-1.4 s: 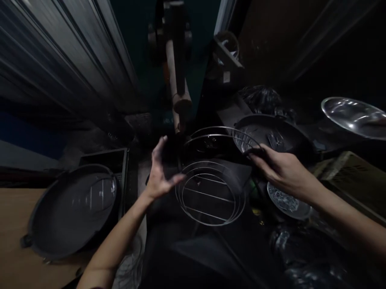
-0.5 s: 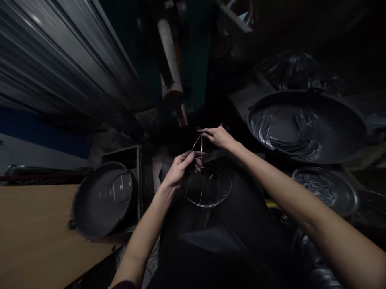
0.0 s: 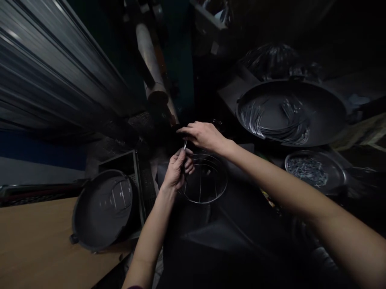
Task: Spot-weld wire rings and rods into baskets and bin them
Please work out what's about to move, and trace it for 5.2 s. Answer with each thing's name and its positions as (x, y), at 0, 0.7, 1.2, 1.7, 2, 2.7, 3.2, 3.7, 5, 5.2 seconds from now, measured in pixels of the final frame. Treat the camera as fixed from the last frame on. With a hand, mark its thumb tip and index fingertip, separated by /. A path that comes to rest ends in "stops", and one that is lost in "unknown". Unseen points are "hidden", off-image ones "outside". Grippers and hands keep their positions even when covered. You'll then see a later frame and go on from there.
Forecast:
round wire basket with arched handle: (204, 177) (193, 180) (187, 183) (190, 173) (183, 163) (174, 138) (176, 136) (177, 135) (178, 141) (180, 147)
left hand: (185, 149)/(192, 155) (193, 151)/(197, 151) (181, 183)/(184, 167) (188, 181)/(181, 159) (182, 167)/(174, 153) (175, 146)/(162, 131) (173, 140)/(160, 122) (172, 142)/(154, 125) (172, 153)/(155, 132) (163, 156)/(159, 138)
right hand: (187, 136)/(178, 132) (193, 136)/(183, 122) (185, 175)/(189, 177) (175, 154)/(183, 151) (171, 138)/(181, 135) (166, 115)/(177, 115) (166, 112)/(178, 111) (171, 105)/(180, 109) (174, 93)/(184, 96) (180, 119)/(186, 124)

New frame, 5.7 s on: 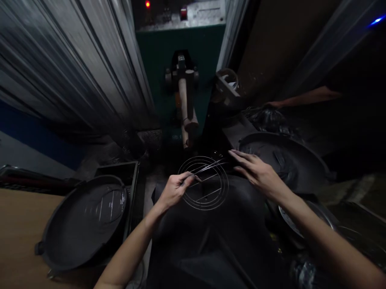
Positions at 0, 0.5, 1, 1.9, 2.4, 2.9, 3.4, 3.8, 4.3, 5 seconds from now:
round wire basket with arched handle: (204, 182) (228, 242) (223, 252) (217, 250) (211, 240) (206, 220) (205, 222) (201, 217) (207, 220) (197, 212)
left hand: (194, 175)/(201, 181) (192, 187)/(194, 194) (192, 194)/(196, 186) (195, 181)/(197, 177) (187, 162)/(190, 158) (184, 152)/(187, 150) (183, 151)/(185, 151) (182, 149)/(182, 153) (185, 150)/(186, 152) (157, 193)/(163, 199)
right hand: (236, 169)/(227, 157) (235, 197)/(230, 199) (231, 198)/(216, 186) (219, 182)/(208, 173) (211, 162)/(202, 156) (205, 152)/(199, 149) (201, 151)/(201, 151) (199, 150)/(201, 152) (202, 150)/(205, 152) (224, 161)/(222, 165)

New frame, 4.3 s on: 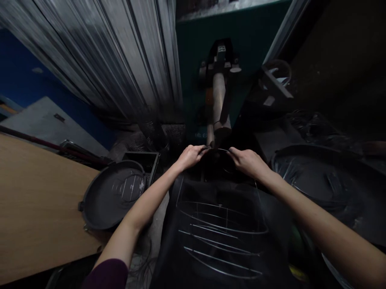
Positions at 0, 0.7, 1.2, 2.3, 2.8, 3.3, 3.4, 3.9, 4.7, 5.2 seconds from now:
round wire basket with arched handle: (221, 230) (212, 219) (207, 193) (206, 179) (196, 171) (192, 168) stops
short metal pin: hidden hidden hidden hidden (223, 162) (218, 157) (217, 157) (218, 156) (218, 150) (216, 154)
left hand: (208, 150)/(209, 153) (174, 189)/(178, 195) (182, 174)/(186, 180) (190, 170)/(192, 167) (180, 166)/(184, 164) (177, 162)/(182, 160) (177, 161)/(182, 160) (179, 158)/(184, 158) (178, 154)/(182, 151) (178, 160)/(182, 158)
right hand: (228, 154)/(230, 156) (255, 172)/(251, 176) (344, 245)/(344, 241) (350, 242)/(341, 238) (225, 165)/(226, 166) (218, 161)/(224, 162) (218, 161)/(224, 162) (217, 158)/(223, 159) (223, 159)/(227, 160) (213, 176)/(213, 175)

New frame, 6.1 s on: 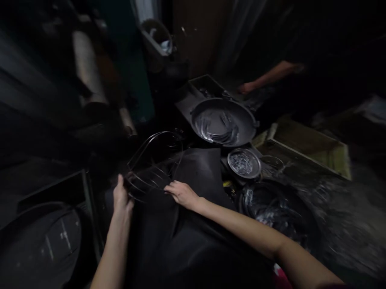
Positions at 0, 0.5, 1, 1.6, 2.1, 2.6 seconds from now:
round wire basket with arched handle: (151, 178) (135, 171) (115, 172) (108, 174) (105, 175) (108, 175)
left hand: (121, 175)/(130, 174) (105, 172)/(118, 171) (89, 177)/(102, 172) (82, 178)/(97, 172) (78, 176)/(95, 170) (75, 171)/(90, 165)
right hand: (165, 193)/(162, 194) (234, 165)/(242, 165) (234, 161)/(242, 165) (128, 146)/(138, 145) (123, 148)/(134, 147) (122, 144)/(131, 142)

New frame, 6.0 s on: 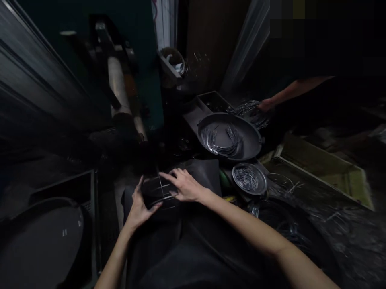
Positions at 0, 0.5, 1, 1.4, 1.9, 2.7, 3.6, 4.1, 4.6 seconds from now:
round wire basket: (162, 191) (166, 191) (170, 189) (157, 197) (162, 194) (147, 161) (143, 156) (145, 157) (143, 159)
curved wire rod: hidden hidden (227, 135) (198, 158) (162, 167) (148, 143) (147, 138) (151, 142) (141, 132)
left hand: (156, 202)/(141, 178) (153, 200)/(146, 180) (171, 175)/(174, 161) (187, 188)/(197, 186) (160, 205)/(145, 179) (142, 169)/(124, 150) (138, 162)/(116, 140) (138, 158)/(119, 138) (113, 197)/(87, 192)
right hand: (173, 191)/(161, 171) (223, 155)/(220, 153) (223, 124)/(223, 129) (181, 108)/(198, 117) (151, 159)/(156, 163) (132, 134)/(140, 133) (131, 129)/(141, 129) (131, 126)/(135, 127) unknown

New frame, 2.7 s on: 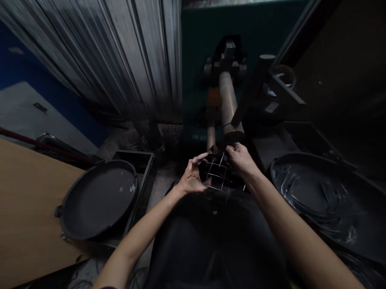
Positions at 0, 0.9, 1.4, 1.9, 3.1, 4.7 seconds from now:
round wire basket: (223, 177) (220, 168) (222, 171) (218, 172) (218, 172) (215, 175)
curved wire rod: (223, 155) (221, 149) (223, 155) (216, 140) (216, 140) (211, 151)
curved wire rod: hidden hidden hidden hidden (252, 154) (229, 152)
left hand: (210, 180)/(205, 154) (208, 170)/(203, 142) (212, 168)/(206, 142) (173, 188)/(159, 172) (217, 180)/(218, 162) (200, 174)/(198, 153)
right hand: (219, 142)/(225, 144) (218, 137)/(225, 140) (217, 134)/(219, 135) unknown

